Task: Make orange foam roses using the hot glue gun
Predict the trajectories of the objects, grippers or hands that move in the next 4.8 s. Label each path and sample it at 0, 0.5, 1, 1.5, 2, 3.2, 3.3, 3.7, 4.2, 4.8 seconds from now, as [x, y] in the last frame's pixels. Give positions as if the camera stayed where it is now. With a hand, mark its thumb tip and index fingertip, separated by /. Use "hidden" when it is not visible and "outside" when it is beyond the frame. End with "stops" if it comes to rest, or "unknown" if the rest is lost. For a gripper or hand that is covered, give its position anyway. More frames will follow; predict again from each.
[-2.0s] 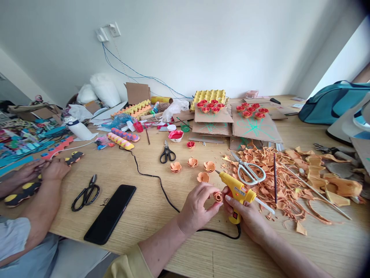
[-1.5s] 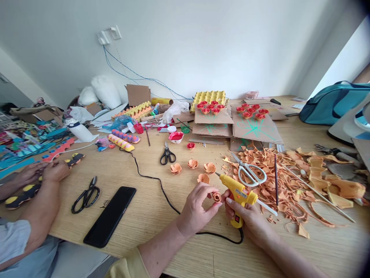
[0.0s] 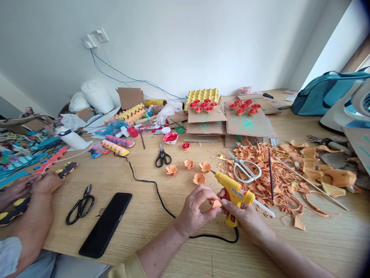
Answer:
small orange foam rosebud: [216, 204] [216, 204] [216, 201] [213, 198] [181, 179] hidden hidden [187, 180] stops
orange foam petal cup: [199, 179] [199, 179] [199, 179] [199, 179] [199, 179] [201, 179] [201, 180] [214, 193] [214, 197] [211, 202]
left hand: [221, 208]/[219, 203] [222, 210]/[222, 203] [219, 207]/[220, 196] [215, 202]/[218, 192] [185, 178]/[187, 173] [203, 188]/[204, 171] [203, 187]/[204, 172] [219, 205]/[217, 184] [219, 208]/[218, 192] [213, 199]/[217, 200]
right hand: [222, 200]/[221, 197] [222, 200]/[221, 198] [221, 198]/[221, 197] [224, 195]/[221, 194] [227, 192]/[226, 197] [229, 196]/[224, 203] [229, 196]/[223, 203] [227, 192]/[225, 198] [224, 196]/[227, 196] [222, 197]/[227, 200]

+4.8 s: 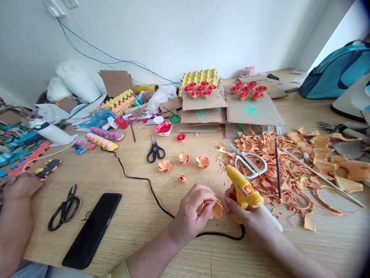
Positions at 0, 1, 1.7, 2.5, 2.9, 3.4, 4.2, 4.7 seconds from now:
yellow hot glue gun: [243, 188] [263, 177] [253, 179] [243, 186] [245, 186] [242, 188] stops
orange foam petal cup: [209, 206] [213, 198] [171, 171] [220, 205] [216, 199] [217, 198] [219, 203] [220, 205]
orange foam petal cup: [217, 210] [236, 189] [228, 193] hidden hidden hidden hidden hidden
left hand: [212, 202]/[217, 203] [218, 215]/[213, 188] [176, 178]/[167, 165] [228, 218]/[221, 196] [220, 211]/[217, 191] [224, 212]/[218, 189] [223, 217]/[223, 192] [219, 201]/[224, 192]
right hand: [222, 198]/[228, 201] [240, 181]/[246, 185] [232, 186]/[238, 187] [224, 193]/[229, 196] stops

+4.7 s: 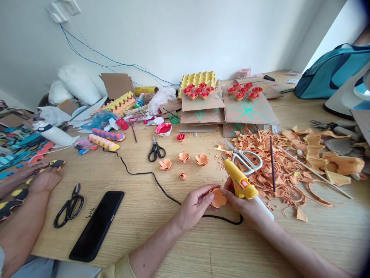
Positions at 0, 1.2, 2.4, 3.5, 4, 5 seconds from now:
yellow hot glue gun: [239, 181] [238, 181] [237, 182] [235, 182] [242, 188] [240, 187]
orange foam petal cup: [218, 198] [214, 193] [207, 185] [210, 189] [196, 175] [209, 186]
left hand: [217, 194]/[222, 187] [210, 192]/[210, 181] [203, 189]/[205, 192] [207, 197]/[209, 196] [192, 177]/[191, 179] [203, 189]/[203, 190]
right hand: [221, 189]/[227, 192] [219, 188]/[224, 192] [221, 191]/[225, 192] [218, 191]/[225, 193] [225, 195]/[230, 205] [226, 192]/[218, 193]

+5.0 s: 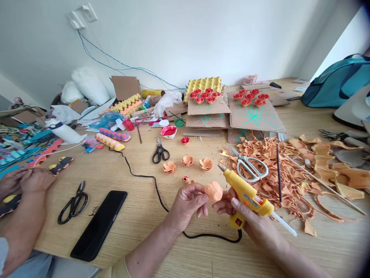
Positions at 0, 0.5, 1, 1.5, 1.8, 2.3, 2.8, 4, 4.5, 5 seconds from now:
yellow hot glue gun: [246, 195] [264, 185] [268, 193] [280, 185] [311, 194] [313, 202] [246, 202] [250, 211] [248, 208] [243, 204]
orange foam petal cup: [213, 192] [181, 168] [219, 204] [219, 155] [224, 95] [220, 140] [199, 168] [207, 175] stops
left hand: [208, 194]/[207, 195] [178, 173]/[176, 172] [212, 202]/[220, 200] [215, 156]/[221, 152] [215, 99]/[240, 101] [220, 145]/[215, 146] [197, 170]/[194, 170] [207, 176]/[204, 183] stops
right hand: [231, 199]/[223, 199] [246, 185]/[248, 192] [249, 194]/[249, 202] [263, 180]/[256, 180] [282, 186]/[274, 188] [279, 194]/[273, 196] [233, 206]/[235, 216] [234, 219]/[233, 212] [233, 215]/[231, 213] [230, 207]/[233, 214]

